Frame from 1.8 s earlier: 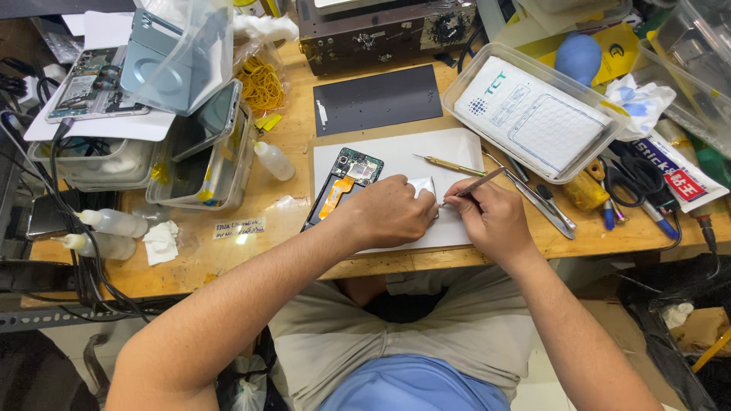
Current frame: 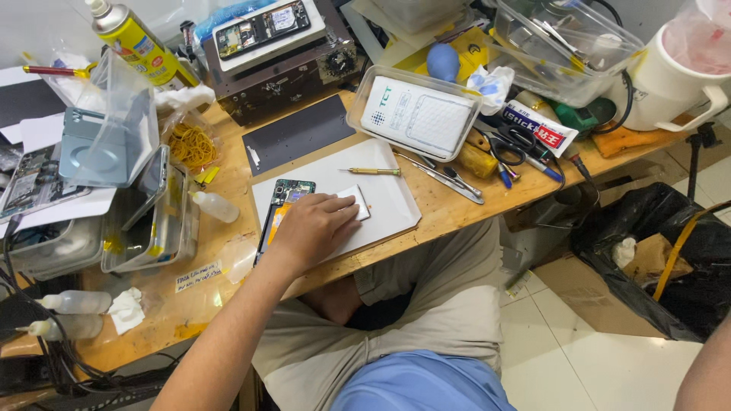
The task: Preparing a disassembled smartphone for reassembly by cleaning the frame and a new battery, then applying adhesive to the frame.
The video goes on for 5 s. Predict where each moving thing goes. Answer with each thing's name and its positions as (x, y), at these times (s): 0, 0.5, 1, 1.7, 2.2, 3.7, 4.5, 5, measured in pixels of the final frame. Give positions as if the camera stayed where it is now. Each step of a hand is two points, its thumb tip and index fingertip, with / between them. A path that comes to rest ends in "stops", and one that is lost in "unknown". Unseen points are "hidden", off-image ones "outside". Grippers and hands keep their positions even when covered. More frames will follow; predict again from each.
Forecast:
metal tweezers: hidden (438, 213) (430, 193) stops
blue rubber air blower: (443, 62) (443, 62) (443, 62) (507, 38) (365, 189) (464, 52) (460, 77) (460, 77)
red, white and blue adhesive tube: (537, 127) (537, 127) (537, 127) (537, 127) (537, 127) (537, 127) (549, 124) (517, 141)
left hand: (356, 220)/(360, 209) (353, 224)/(357, 211) (354, 224)/(350, 211) (356, 221)/(345, 221) (354, 222)/(358, 214) (349, 231)/(344, 188) (349, 228)/(346, 187) (308, 255)/(269, 235)

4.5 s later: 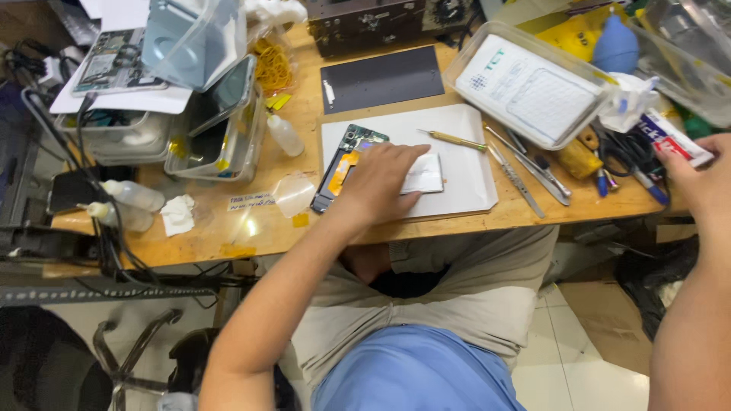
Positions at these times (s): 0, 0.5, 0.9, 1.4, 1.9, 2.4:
red, white and blue adhesive tube: (670, 138) (634, 147) (596, 156) (527, 173) (500, 164) (502, 152)
smartphone frame with orange flex cable: (345, 168) (362, 167) (360, 172) stops
left hand: (420, 195)/(428, 152) (375, 212)/(342, 181) (351, 216)/(311, 176) (341, 213)/(310, 179) stops

